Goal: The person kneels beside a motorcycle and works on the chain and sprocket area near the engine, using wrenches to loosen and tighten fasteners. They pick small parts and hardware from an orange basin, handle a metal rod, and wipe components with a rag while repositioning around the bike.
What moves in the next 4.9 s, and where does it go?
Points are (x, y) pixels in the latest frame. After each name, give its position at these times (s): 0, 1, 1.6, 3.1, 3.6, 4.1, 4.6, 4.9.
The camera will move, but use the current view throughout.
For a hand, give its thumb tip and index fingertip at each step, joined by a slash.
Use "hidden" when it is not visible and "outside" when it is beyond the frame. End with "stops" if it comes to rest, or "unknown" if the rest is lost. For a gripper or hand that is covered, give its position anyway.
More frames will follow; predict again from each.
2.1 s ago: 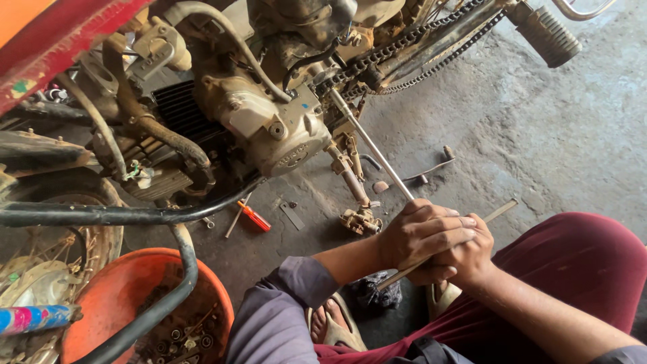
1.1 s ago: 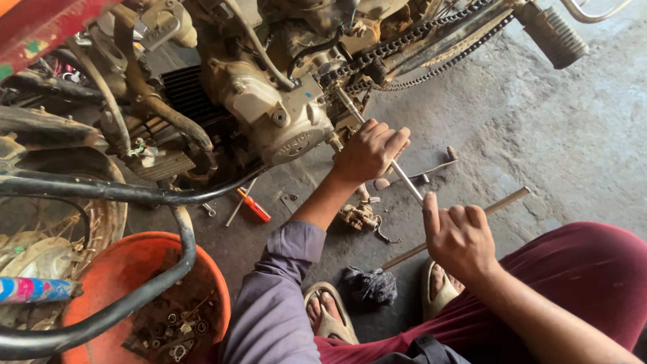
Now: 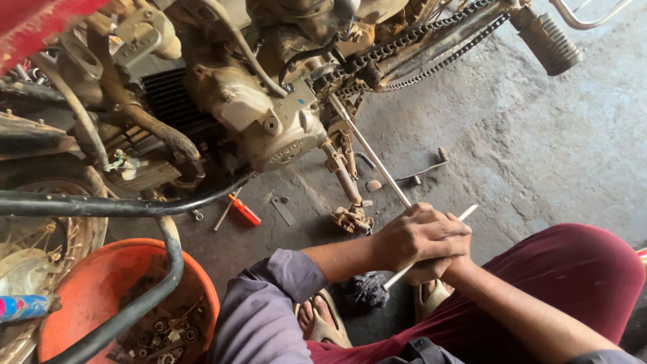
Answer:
T-handle socket wrench: (386, 174) (418, 143) (425, 135) stops
motorcycle drive chain: (409, 38) (409, 38) (409, 38) outside outside outside outside (404, 21)
spoked motorcycle rear wheel: (430, 18) (430, 18) (430, 18) (430, 18) outside outside outside outside
left hand: (447, 260)/(463, 249) (380, 179)/(367, 178) (369, 203)/(355, 191) (435, 25)/(420, 25) (425, 0)/outside (426, 5)/(421, 3) outside (548, 9)/outside
right hand: (425, 232)/(424, 220) (444, 171)/(446, 170) (419, 205)/(414, 204) outside outside outside outside outside

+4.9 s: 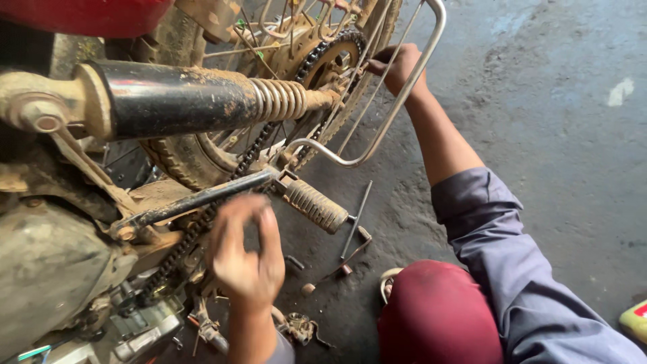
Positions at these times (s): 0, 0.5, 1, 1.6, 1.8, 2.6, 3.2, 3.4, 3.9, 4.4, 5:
dark grey rag: hidden hidden hidden hidden hidden hidden outside outside (281, 317) (286, 310) (326, 306)
left hand: (262, 209)/(259, 200) (305, 239)/(298, 228) (320, 231)/(313, 225) (339, 229)/(333, 223) (348, 235)/(343, 227) (361, 356)/(344, 327) outside outside (299, 291)/(319, 282) (295, 262)/(304, 253) (319, 257)/(329, 251)
right hand: (366, 62)/(371, 59) (364, 68)/(366, 64) (369, 65)/(374, 61) (374, 40)/(372, 36) (374, 53)/(375, 52) (371, 287)/(353, 296) (367, 308)/(357, 292) (360, 348)/(350, 323) (319, 304)/(324, 284) (298, 307)/(303, 304) (327, 286)/(342, 274)

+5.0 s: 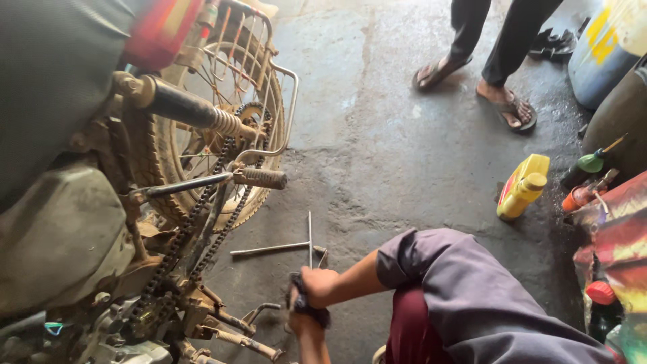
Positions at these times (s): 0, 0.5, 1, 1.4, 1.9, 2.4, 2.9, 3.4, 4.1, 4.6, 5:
T-handle socket wrench: (288, 247) (288, 247) (288, 247) (288, 247) (288, 247) (288, 247) (277, 246) (279, 249) (303, 281) (294, 247) (308, 238)
metal gear shift lever: (322, 259) (322, 259) (322, 259) (322, 259) (322, 259) (322, 259) (322, 259) (322, 259) (312, 287) (320, 244) (316, 272)
dark grey rag: (306, 301) (283, 286) (283, 286) (304, 226) (271, 297) (313, 298) (356, 319) outside outside (323, 286) (332, 313)
dirty metal carburetor: outside outside outside outside outside outside outside outside (296, 357) (305, 274) (298, 288)
left hand: (290, 285)/(297, 278) (266, 304)/(296, 269) (262, 298)/(280, 272) (317, 275)/(316, 255) (282, 275)/(288, 269) (303, 282)/(310, 275) (372, 323)/(356, 313) (348, 348)/outside (316, 354)/outside (324, 267)/(306, 276) (330, 292)/(329, 281)
right hand: (302, 290)/(311, 277) (284, 289)/(286, 276) (281, 289)/(270, 270) (304, 234)/(308, 229) (299, 301)/(297, 298) (317, 286)/(320, 283) (303, 244)/(303, 242) (306, 242)/(300, 241) (337, 275)/(345, 270) (328, 257)/(342, 260) (339, 241)/(341, 235)

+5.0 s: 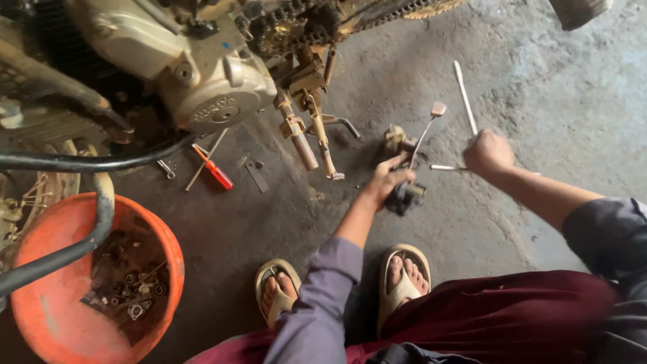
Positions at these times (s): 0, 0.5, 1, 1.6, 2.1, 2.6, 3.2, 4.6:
T-handle socket wrench: (471, 119) (443, 108) stops
metal gear shift lever: (418, 147) (358, 178) (273, 123) (271, 118) (271, 119) (272, 118) (284, 112) (283, 117)
dark grey rag: (405, 197) (341, 238) stops
left hand: (413, 176)/(416, 164) (356, 224)/(350, 207) (277, 125)/(260, 108) (279, 115)/(269, 102) (219, 146)/(228, 138) (220, 146)/(231, 139) (271, 124)/(255, 114) (278, 131)/(278, 132)
right hand: (465, 142)/(471, 138) (389, 165)/(398, 149) (302, 113)/(307, 103) (308, 107)/(321, 92) (304, 103)/(328, 88) (302, 101)/(325, 86) (379, 45)/(389, 37) (408, 20)/outside

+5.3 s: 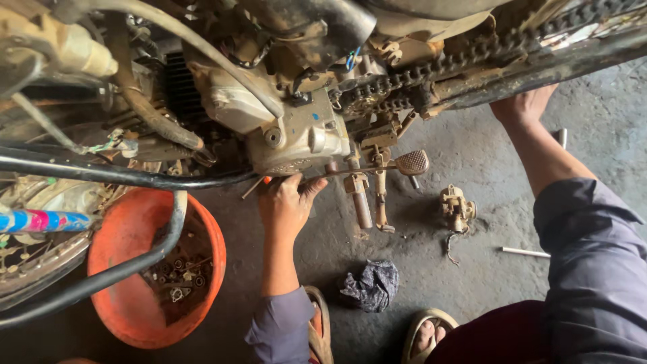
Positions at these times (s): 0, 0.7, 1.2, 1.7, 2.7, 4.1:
metal gear shift lever: (344, 172) (346, 172) (348, 166) (347, 170) (383, 245) (350, 170)
spoked motorcycle rear wheel: (551, 30) (558, 30) (568, 43) stops
left hand: (326, 184)/(301, 181) (327, 179)/(308, 184) (319, 178)/(301, 181) (320, 180)/(299, 184) (355, 240)/(344, 237) (327, 183)/(314, 181)
right hand: (490, 73)/(520, 50) (491, 71)/(523, 48) (505, 113)/(519, 92) (445, 201)/(440, 190) (436, 263)/(443, 250) (394, 159)/(400, 143)

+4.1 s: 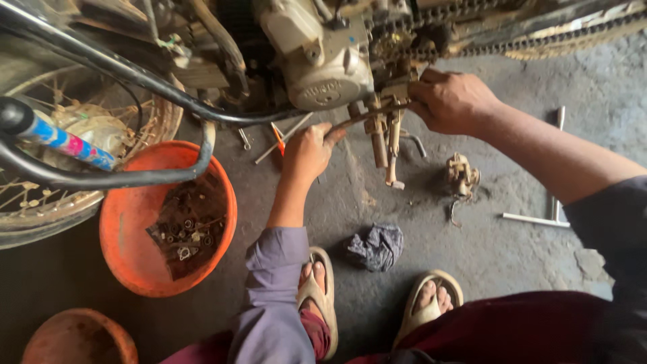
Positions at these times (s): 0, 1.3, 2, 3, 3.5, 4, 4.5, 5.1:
metal gear shift lever: (369, 114) (365, 111) (363, 106) (353, 112) (355, 110) (347, 115) (348, 114) (354, 110)
left hand: (345, 130)/(332, 131) (342, 124)/(318, 126) (343, 122)/(328, 121) (424, 158)/(413, 157) (295, 133)/(293, 130) (298, 132)/(303, 128) (301, 129)/(295, 120) (409, 174)/(403, 164)
right hand: (409, 106)/(415, 95) (398, 106)/(410, 90) (405, 79)/(417, 89) (512, 136)/(516, 132) (434, 127)/(427, 91) (427, 110)/(428, 83) (437, 125)/(437, 100) (530, 118)/(540, 110)

